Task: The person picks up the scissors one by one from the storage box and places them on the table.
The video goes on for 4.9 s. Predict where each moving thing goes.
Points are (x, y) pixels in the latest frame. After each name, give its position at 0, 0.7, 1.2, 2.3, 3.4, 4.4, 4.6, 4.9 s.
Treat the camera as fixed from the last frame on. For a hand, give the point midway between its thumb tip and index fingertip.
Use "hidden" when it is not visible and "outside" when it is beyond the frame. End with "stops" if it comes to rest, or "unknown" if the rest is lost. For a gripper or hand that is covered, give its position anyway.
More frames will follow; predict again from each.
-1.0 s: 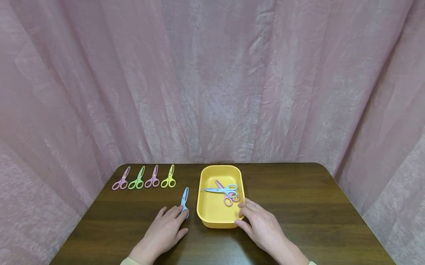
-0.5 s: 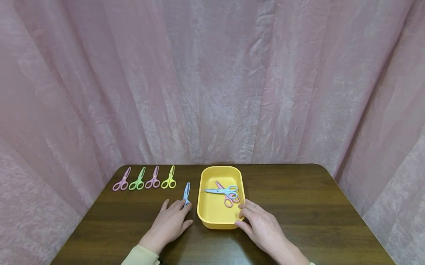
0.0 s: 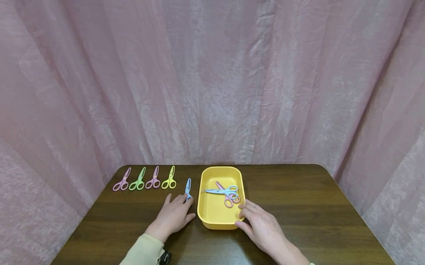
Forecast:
blue scissors: (187, 191) (189, 182) (187, 179) stops
left hand: (192, 206) (194, 195) (194, 191) (192, 189) (190, 186) (201, 190) (206, 192) (214, 196)

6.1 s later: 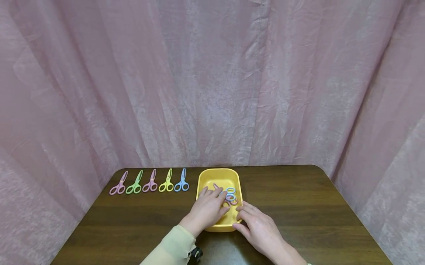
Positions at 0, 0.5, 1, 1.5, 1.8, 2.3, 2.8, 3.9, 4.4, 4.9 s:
light blue scissors: (225, 194) (224, 194) (224, 194) (219, 197) (218, 198) (220, 195) (218, 196) (209, 188) (195, 188) (182, 195)
left hand: (225, 199) (226, 203) (228, 203) (224, 204) (226, 200) (224, 206) (220, 205) (210, 197) (195, 197) (183, 203)

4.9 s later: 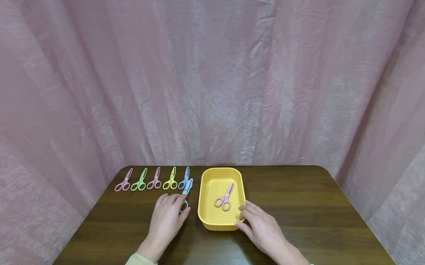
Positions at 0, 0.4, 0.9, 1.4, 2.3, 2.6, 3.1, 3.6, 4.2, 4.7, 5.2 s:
light blue scissors: (186, 192) (181, 197) (180, 204) (181, 207) (181, 209) (180, 210) (179, 209) (174, 209) (164, 208) (155, 208) (146, 207)
left hand: (186, 201) (181, 205) (181, 211) (182, 215) (181, 221) (181, 224) (180, 225) (175, 224) (165, 221) (158, 220) (149, 221)

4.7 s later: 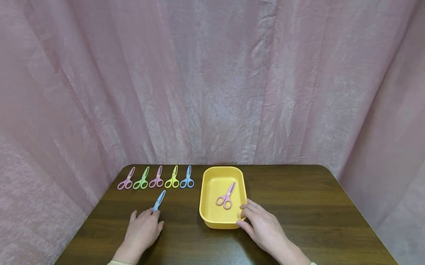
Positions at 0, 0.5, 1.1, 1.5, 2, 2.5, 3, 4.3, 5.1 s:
light blue scissors: (157, 205) (148, 204) (137, 205) (132, 206) (124, 207) (119, 206) (117, 207) stops
left hand: (160, 218) (151, 218) (140, 218) (134, 219) (127, 220) (122, 220) (120, 221) (118, 219) (133, 200)

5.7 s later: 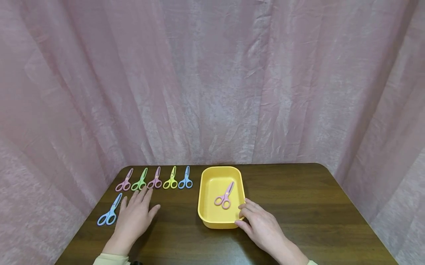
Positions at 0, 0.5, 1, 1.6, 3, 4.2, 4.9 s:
left hand: (154, 197) (167, 196) (180, 198) (193, 199) (215, 200) (224, 201) (226, 204)

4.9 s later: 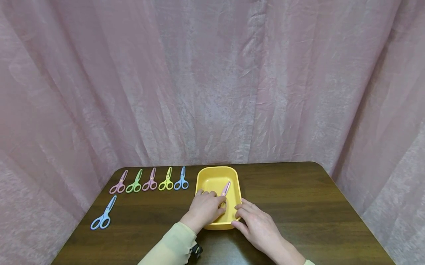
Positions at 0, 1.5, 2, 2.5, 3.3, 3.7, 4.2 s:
pink scissors: (223, 195) (221, 196) (222, 196) (219, 191) (209, 187) (200, 192) (192, 199)
left hand: (222, 205) (218, 202) (218, 204) (217, 200) (206, 197) (198, 203) (190, 209)

